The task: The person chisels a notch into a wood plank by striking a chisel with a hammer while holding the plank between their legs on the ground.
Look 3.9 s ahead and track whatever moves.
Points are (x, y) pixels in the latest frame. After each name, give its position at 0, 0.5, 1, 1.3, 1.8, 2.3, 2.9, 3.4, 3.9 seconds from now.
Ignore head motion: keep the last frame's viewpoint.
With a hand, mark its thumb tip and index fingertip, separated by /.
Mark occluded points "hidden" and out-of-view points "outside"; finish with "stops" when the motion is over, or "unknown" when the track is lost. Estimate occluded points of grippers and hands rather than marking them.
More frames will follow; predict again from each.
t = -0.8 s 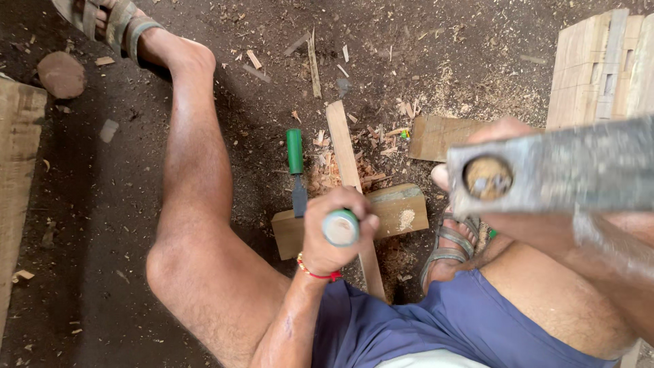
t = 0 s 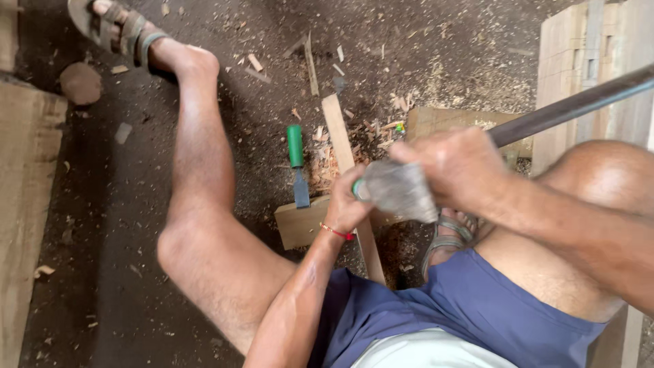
green-handled chisel: (360, 189) (317, 172) (321, 184) (361, 168) (395, 171) (392, 174) (373, 184) (343, 181) (311, 177)
metal adze hammer: (404, 189) (584, 78) (577, 80) (568, 81) (540, 103) (524, 120) (460, 212) (407, 191) (524, 131)
left hand: (385, 194)/(381, 172) (369, 177)/(335, 154) (350, 200)/(345, 187) (374, 190)/(380, 177) (398, 194)/(413, 167) (397, 195)/(410, 171) (403, 208)/(395, 183) (387, 187)/(395, 165) (347, 182)/(327, 175)
right hand: (408, 167)/(407, 159) (481, 121)/(504, 99) (480, 120)/(503, 105) (475, 132)/(493, 101) (472, 146)/(484, 114) (466, 156)/(470, 132) (413, 196)/(431, 180) (435, 186)/(414, 164) (447, 177)/(454, 149)

